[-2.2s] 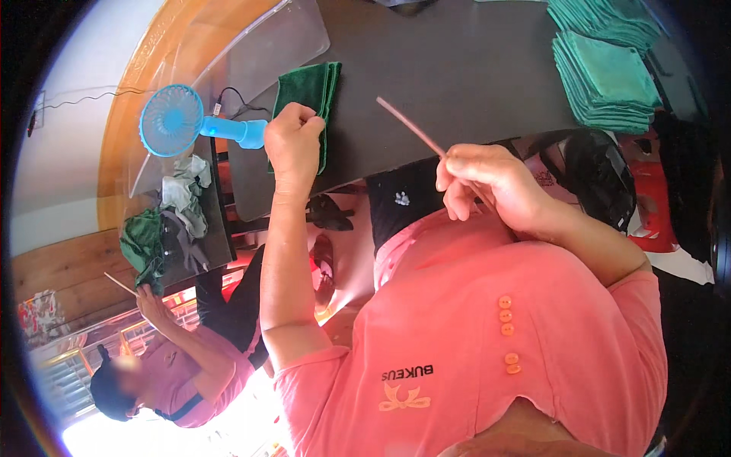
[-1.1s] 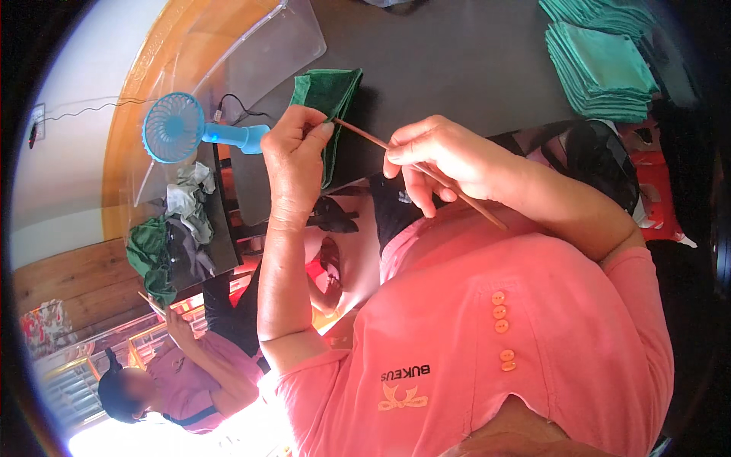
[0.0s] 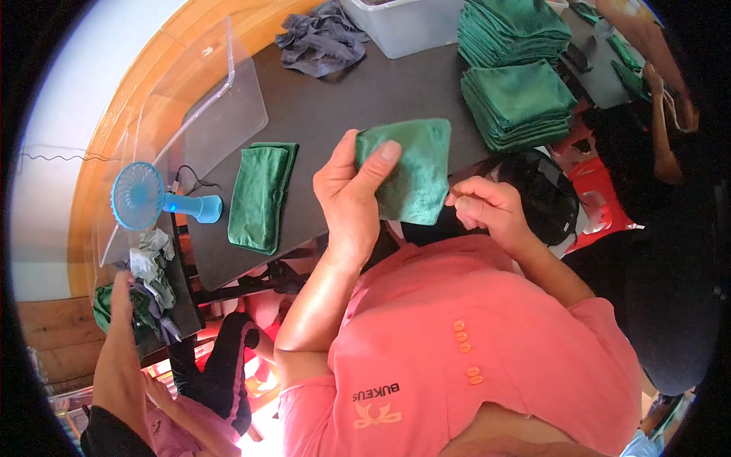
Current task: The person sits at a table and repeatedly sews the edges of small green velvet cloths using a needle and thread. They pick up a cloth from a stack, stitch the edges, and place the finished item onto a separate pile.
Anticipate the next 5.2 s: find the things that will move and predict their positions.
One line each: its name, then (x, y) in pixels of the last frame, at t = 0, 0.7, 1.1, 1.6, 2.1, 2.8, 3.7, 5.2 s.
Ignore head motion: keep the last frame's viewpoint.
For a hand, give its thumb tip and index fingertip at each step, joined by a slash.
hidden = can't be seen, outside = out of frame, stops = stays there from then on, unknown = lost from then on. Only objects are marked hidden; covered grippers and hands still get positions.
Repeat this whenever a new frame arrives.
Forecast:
green velvet cloth: (408, 169) (428, 177) (440, 172) (443, 177) (437, 164) (414, 172) (417, 176) (426, 187)
left hand: (398, 149)/(389, 130) (425, 159)/(412, 146) (443, 149)/(435, 144) (437, 149)/(430, 148) (412, 138)/(411, 138) (392, 147)/(393, 122) (394, 149)/(388, 137) (425, 146)/(421, 140)
right hand: (459, 200)/(450, 202) (463, 196)/(458, 190) (457, 200)/(452, 195) (459, 200)/(454, 200) (472, 195)/(467, 196) (469, 195)/(460, 197) (465, 191)/(468, 182) (462, 204)/(457, 211)

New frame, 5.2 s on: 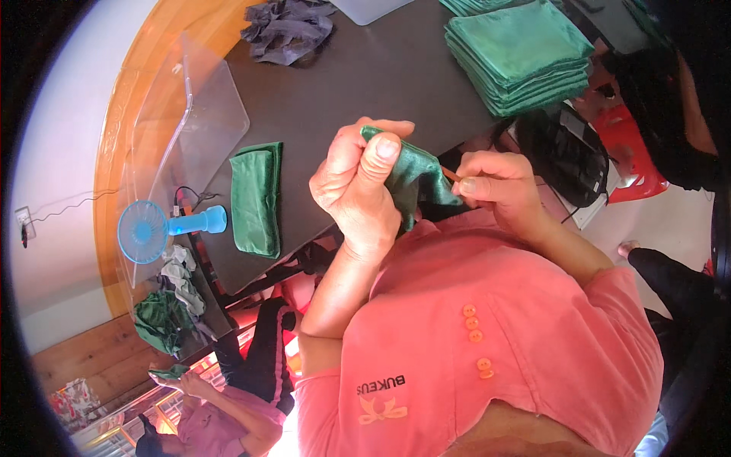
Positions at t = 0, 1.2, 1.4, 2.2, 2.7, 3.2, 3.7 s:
green velvet cloth: (416, 175) (395, 121) (399, 144) (385, 156) (392, 160) (394, 171) (398, 170)
left hand: (396, 135)/(396, 124) (437, 212)/(414, 190) (348, 156)/(313, 120) (356, 147)/(336, 141) (349, 155)/(344, 128) (347, 160)/(346, 139) (343, 161)/(351, 136)
right hand: (465, 184)/(462, 191) (444, 141)/(449, 159) (449, 169)/(457, 182) (465, 177)/(462, 184) (464, 174)/(465, 171) (459, 178)/(464, 182) (461, 174)/(470, 172)

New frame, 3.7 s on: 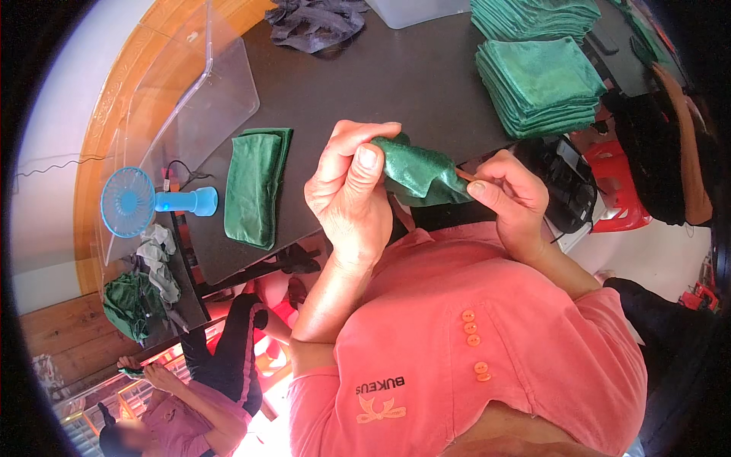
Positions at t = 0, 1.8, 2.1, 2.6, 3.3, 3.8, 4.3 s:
thin wooden stick: (467, 176) hidden (477, 184) (496, 188) (564, 174) (605, 167) (600, 38)
green velvet cloth: (419, 173) (437, 180) (452, 179) (461, 188) (446, 210) (523, 190) (550, 69)
left hand: (378, 153)/(385, 131) (401, 134)/(411, 122) (436, 139)/(439, 131) (456, 152)/(450, 147) (453, 188)/(446, 177) (454, 144)/(460, 139) (490, 41)/(479, 32)
right hand: (472, 186)/(480, 185) (470, 202)/(476, 206) (478, 198)/(484, 194) (493, 197)/(502, 194) (459, 209)/(463, 187) (574, 169)/(577, 159) (575, 37)/(584, 42)

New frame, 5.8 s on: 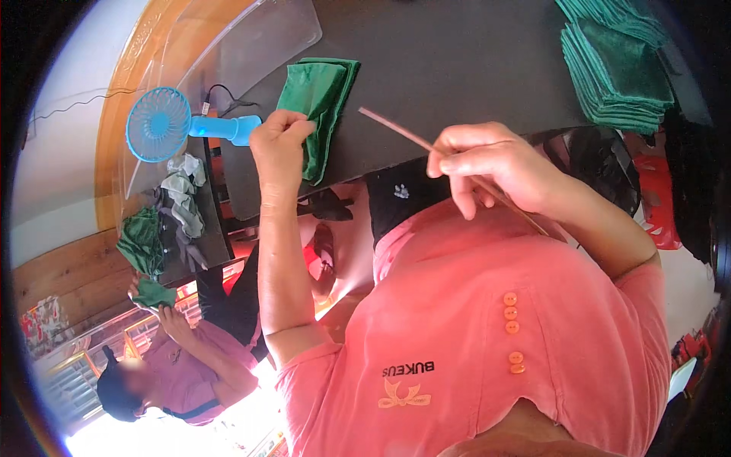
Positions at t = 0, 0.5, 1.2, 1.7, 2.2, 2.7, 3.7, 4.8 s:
thin wooden stick: (441, 154) (399, 166) (415, 167) (465, 163) (501, 132) (497, 164) (512, 150) (545, 201)
green velvet cloth: (308, 109) (308, 113) (321, 118) (363, 105) (403, 101) (412, 104) (449, 119) (476, 134)
left hand: (307, 123)/(305, 121) (298, 121)/(298, 121) (300, 112)/(301, 113) (348, 95)/(344, 103) (379, 93)/(383, 94) (398, 97)/(398, 98) (433, 114)/(434, 115) (490, 137)/(460, 41)
right hand: (447, 157)/(442, 176) (362, 151)/(367, 171) (380, 148)/(381, 168) (426, 142)/(426, 162) (491, 133)/(485, 150) (500, 177)/(497, 193) (511, 159)/(507, 177) (518, 173)/(503, 175)

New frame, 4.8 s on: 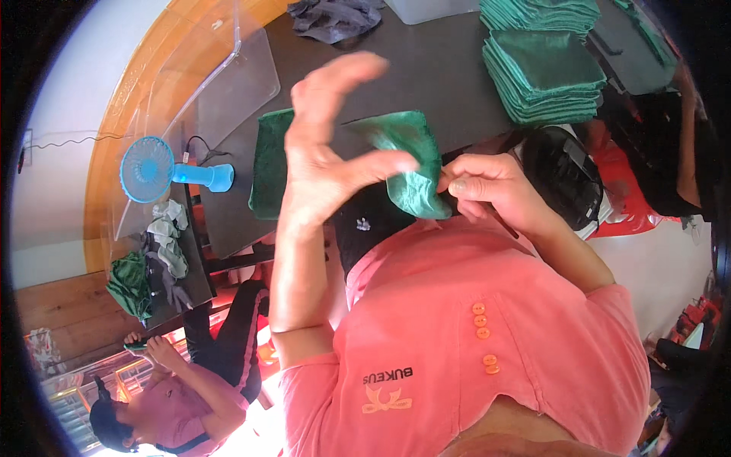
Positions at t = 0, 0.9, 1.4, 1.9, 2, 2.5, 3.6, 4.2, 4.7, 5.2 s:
thin wooden stick: (485, 206) hidden hidden hidden (486, 157) (481, 156) (471, 169) (468, 174) (480, 169) (480, 174)
green velvet cloth: (409, 158) (436, 165) (452, 156) (443, 150) (430, 139) (430, 149) (427, 159) (430, 166) (435, 165) (444, 167)
left hand: (411, 156)/(376, 80) (420, 140)/(416, 125) (437, 146)/(437, 126) (420, 125)/(416, 108) (400, 129)/(394, 110) (408, 139)/(411, 118) (403, 154)/(393, 130) (404, 154)/(393, 133) (412, 162)/(402, 138) (419, 156)/(407, 138)
right hand: (454, 185)/(442, 190) (467, 194)/(465, 208) (479, 183)/(471, 172) (482, 171)/(477, 169) (494, 166)/(488, 168) (492, 164)/(491, 162) (478, 177)/(482, 177) (477, 179)/(480, 181) (488, 174)/(493, 173) (487, 180)/(490, 182)

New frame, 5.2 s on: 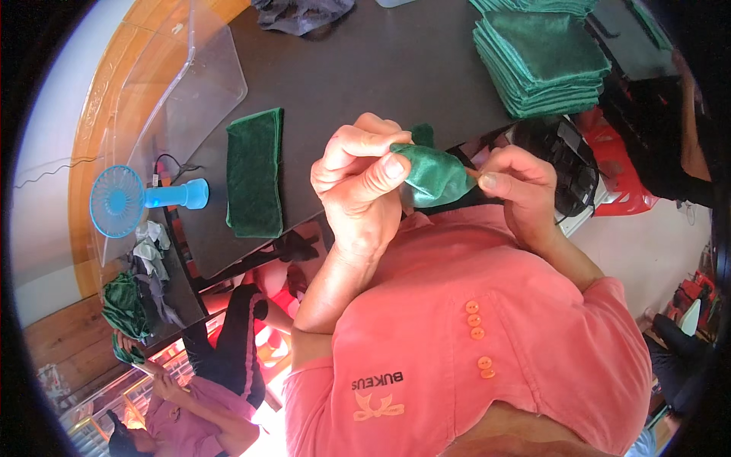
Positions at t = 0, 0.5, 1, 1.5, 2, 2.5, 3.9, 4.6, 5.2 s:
thin wooden stick: (474, 174) (461, 174) (475, 170) (472, 169) (470, 169) (483, 161) (466, 164) (452, 144) hidden
green velvet cloth: (435, 174) (423, 174) (436, 171) (440, 166) (424, 151) (449, 152) (399, 119) (436, 156) (417, 138)
left hand: (407, 170)/(391, 149) (391, 153)/(385, 137) (413, 158)/(407, 135) (422, 142)/(434, 130) (400, 132)/(392, 104) (458, 158)/(441, 131) (440, 197)/(454, 180) (425, 118)/(421, 85) (366, 102)/(343, 68)
right hand: (483, 181)/(485, 183) (472, 175)/(473, 186) (482, 176)/(485, 179) (471, 186)/(477, 206) (478, 171)/(479, 183) (490, 168)/(488, 174) (465, 154)/(461, 175) (461, 150)/(457, 158) (465, 158)/(460, 165)

